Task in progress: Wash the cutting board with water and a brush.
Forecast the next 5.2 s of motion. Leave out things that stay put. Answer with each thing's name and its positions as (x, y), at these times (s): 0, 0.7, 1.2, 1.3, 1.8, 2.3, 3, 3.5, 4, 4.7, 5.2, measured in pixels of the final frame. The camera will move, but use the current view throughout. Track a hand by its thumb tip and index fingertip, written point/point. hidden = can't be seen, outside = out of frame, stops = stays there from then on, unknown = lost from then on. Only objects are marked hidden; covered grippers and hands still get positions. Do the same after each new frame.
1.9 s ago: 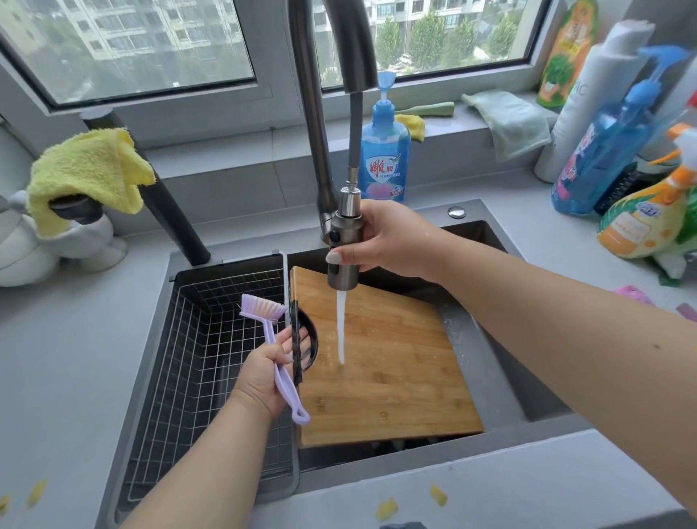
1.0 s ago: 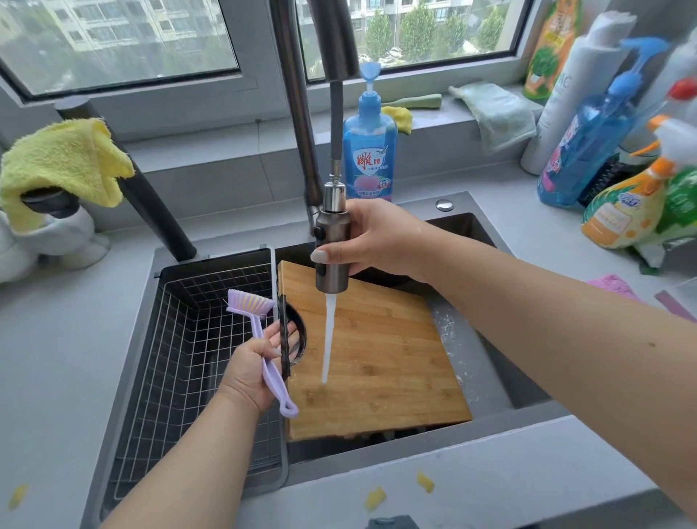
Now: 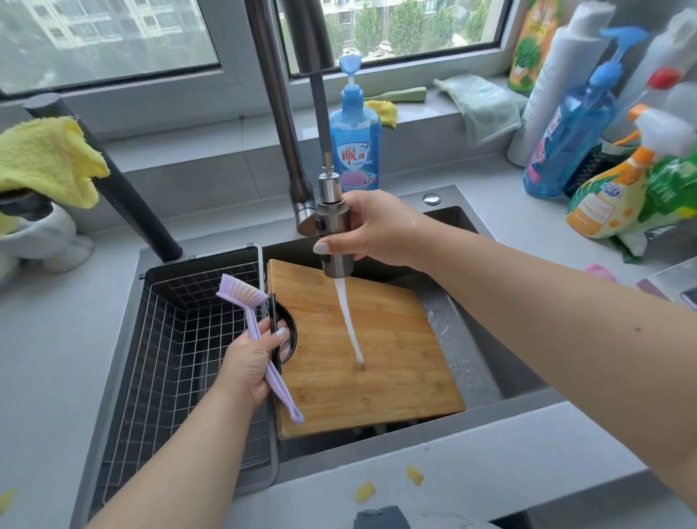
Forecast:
purple dish brush: (257, 344) (257, 344) (259, 346) (258, 346) (259, 345) (258, 345) (258, 345) (258, 345) (259, 345) (295, 326) (358, 302)
pull-out faucet spray head: (334, 233) (350, 236) (294, 231) (299, 229) (306, 214) (338, 214) (331, 155) (328, 117) (332, 127) stops
left hand: (288, 335)/(289, 318) (287, 335)/(287, 319) (290, 336)/(293, 319) (289, 335)/(292, 319) (286, 334)/(288, 316) (288, 333)/(288, 317) (288, 334)/(287, 318) (289, 335)/(290, 319) (286, 334)/(287, 316) (292, 304)/(300, 308) (319, 296)/(320, 303)
right hand: (314, 247)/(322, 232) (335, 252)/(339, 235) (277, 251)/(285, 224) (282, 250)/(289, 223) (288, 235)/(298, 207) (324, 236)/(327, 211) (314, 166)/(317, 148) (303, 112)/(310, 109) (392, 259)/(377, 280) (301, 355)/(298, 354) (354, 315)/(354, 329)

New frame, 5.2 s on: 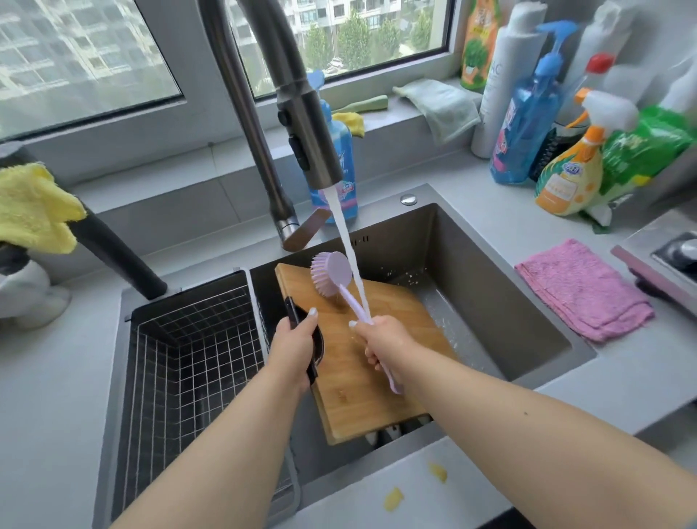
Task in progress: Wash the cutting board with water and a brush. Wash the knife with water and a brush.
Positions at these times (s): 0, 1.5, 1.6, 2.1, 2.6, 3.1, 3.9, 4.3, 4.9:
bamboo cutting board: (365, 349) (288, 361) (284, 360) (233, 376) (100, 427) (116, 417) (152, 415) (137, 423) (137, 423)
purple dish brush: (355, 309) (404, 312) (399, 313) (360, 325) (309, 325) (282, 332) (289, 335) (331, 328) (423, 318)
left hand: (316, 308)/(317, 317) (172, 321)/(200, 334) (152, 324)/(186, 337) (36, 359)/(90, 374) outside outside outside/(12, 417) (120, 328)/(124, 321) (396, 345)/(402, 343)
right hand: (353, 322)/(355, 336) (398, 322)/(402, 333) (391, 319)/(394, 328) (349, 331)/(353, 338) (299, 340)/(300, 351) (270, 345)/(270, 358) (274, 349)/(275, 360) (325, 343)/(328, 346) (412, 335)/(414, 339)

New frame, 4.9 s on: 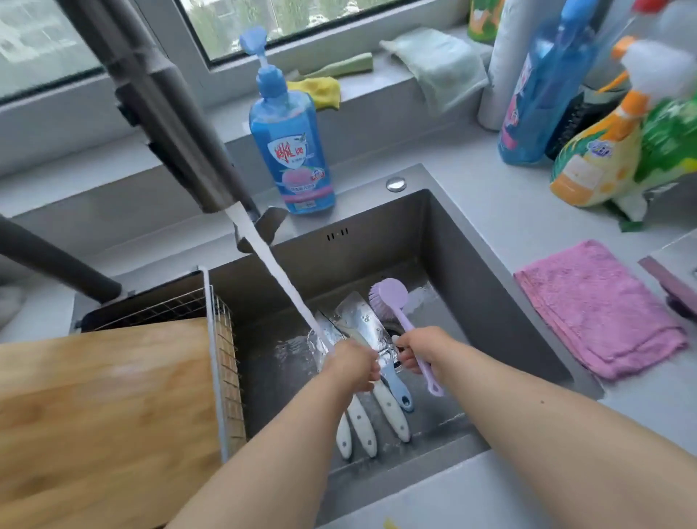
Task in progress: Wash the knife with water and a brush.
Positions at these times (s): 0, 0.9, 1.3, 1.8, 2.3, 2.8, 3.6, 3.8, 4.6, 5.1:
purple dish brush: (406, 325) (386, 344) (377, 343) (412, 344) (406, 377) (399, 350) (377, 365) (402, 349) (390, 366) (430, 334)
white-handled cleaver: (374, 354) (372, 375) (348, 388) (306, 388) (332, 381) (345, 377) (338, 382) (340, 384) (335, 379) (326, 391)
left hand: (371, 358)/(377, 358) (367, 383)/(381, 386) (352, 386)/(361, 389) (294, 418)/(299, 429) (323, 401)/(311, 397) (332, 391)/(326, 396) (324, 400)/(322, 402) (327, 402)/(324, 404) (322, 416)/(314, 404) (325, 412)/(327, 424)
right hand: (391, 345)/(395, 348) (382, 370)/(383, 373) (367, 364)/(366, 376) (410, 342)/(411, 352) (418, 380)/(392, 371) (413, 357)/(396, 352) (389, 369)/(384, 372) (407, 358)/(404, 358) (404, 381)/(391, 367) (442, 339)/(416, 324)

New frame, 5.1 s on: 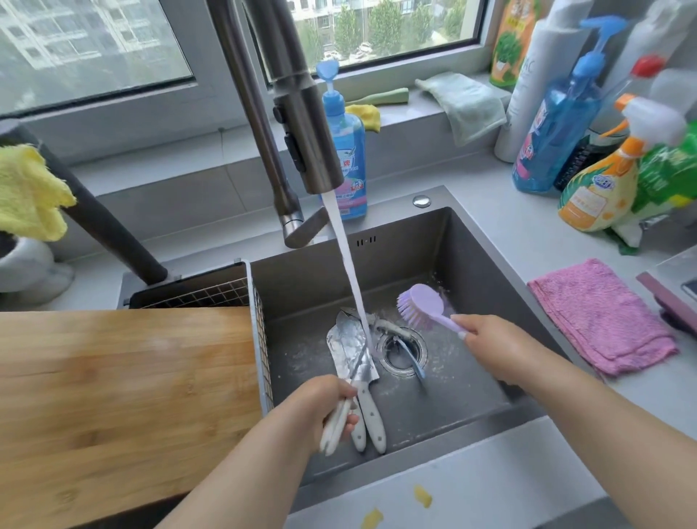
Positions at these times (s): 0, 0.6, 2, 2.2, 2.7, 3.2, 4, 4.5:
purple dish brush: (455, 328) (429, 332) (415, 316) (394, 335) (387, 334) (399, 332) (396, 327) (427, 323)
white-handled cleaver: (351, 382) (376, 360) (382, 358) (385, 350) (378, 349) (367, 340) (364, 352) (371, 368)
left hand: (355, 394)/(357, 406) (381, 400)/(371, 393) (383, 404)/(373, 399) (381, 400)/(374, 395) (376, 398)/(368, 394) (369, 384)/(365, 379) (374, 398)/(357, 394) (368, 421)/(357, 399)
right hand: (466, 332)/(442, 319) (442, 341)/(419, 331) (429, 335)/(409, 320) (426, 342)/(386, 333) (416, 345)/(370, 328) (431, 335)/(377, 313) (423, 333)/(393, 330) (446, 343)/(433, 330)

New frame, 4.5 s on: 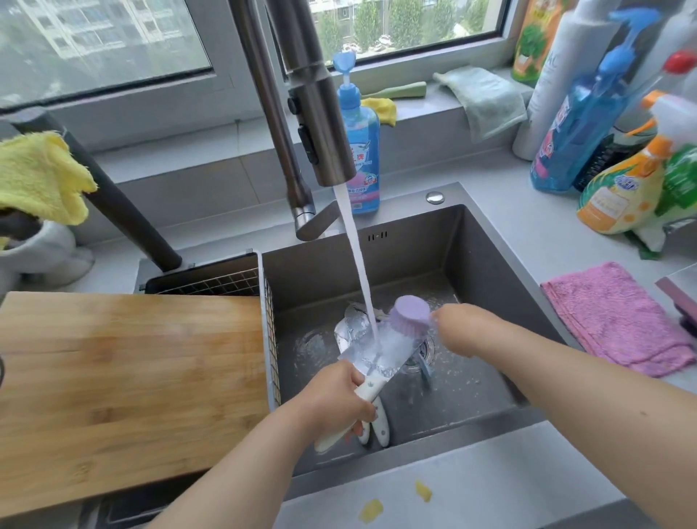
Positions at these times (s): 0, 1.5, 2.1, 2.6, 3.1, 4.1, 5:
purple dish brush: (436, 321) (421, 354) (419, 359) (433, 335) (430, 339) (412, 361) (431, 353)
white-handled cleaver: (377, 362) (218, 359) (244, 371) stops
white-handled chef's knife: (376, 412) (376, 412) (376, 412) (376, 412) (384, 353) (365, 357) (374, 372)
left hand: (371, 414)/(361, 392) (214, 390)/(211, 377) (220, 352)/(223, 344) (386, 346)/(390, 350) (385, 385)/(372, 387) (356, 386)/(345, 371) (359, 389)/(346, 378)
right hand: (454, 341)/(441, 328) (429, 366)/(410, 345) (425, 364)/(409, 342) (442, 341)/(422, 318) (438, 341)/(424, 322) (423, 361)/(400, 359) (445, 367)/(426, 354)

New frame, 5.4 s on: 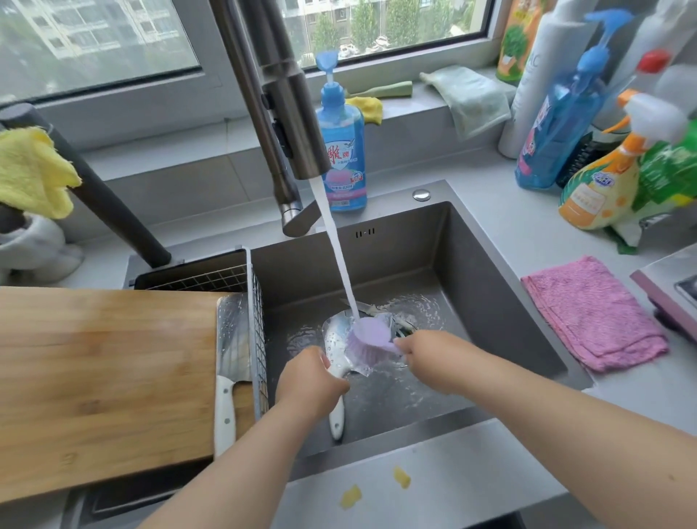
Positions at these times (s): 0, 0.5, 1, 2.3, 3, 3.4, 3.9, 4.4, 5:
purple dish brush: (404, 350) (401, 333) (406, 338) (380, 337) (384, 328) (397, 325) (406, 330) (390, 339) (384, 346)
white-handled chef's knife: (348, 360) (348, 346) (347, 350) (337, 351) (347, 351) (351, 351) (350, 353) (353, 357) (333, 352)
left hand: (341, 383)/(328, 372) (344, 367)/(330, 357) (334, 369)/(321, 358) (339, 375)/(339, 376) (347, 390)/(345, 388) (348, 389)/(348, 389) (349, 388)/(354, 389) (348, 391)/(355, 390) (324, 364)/(313, 356)
right hand: (425, 360)/(404, 349) (420, 341)/(398, 334) (421, 347)/(403, 339) (386, 342)/(364, 334) (400, 334)/(380, 329) (409, 328)/(392, 324) (419, 337)/(398, 329) (411, 345)/(389, 343) (391, 350)/(374, 341)

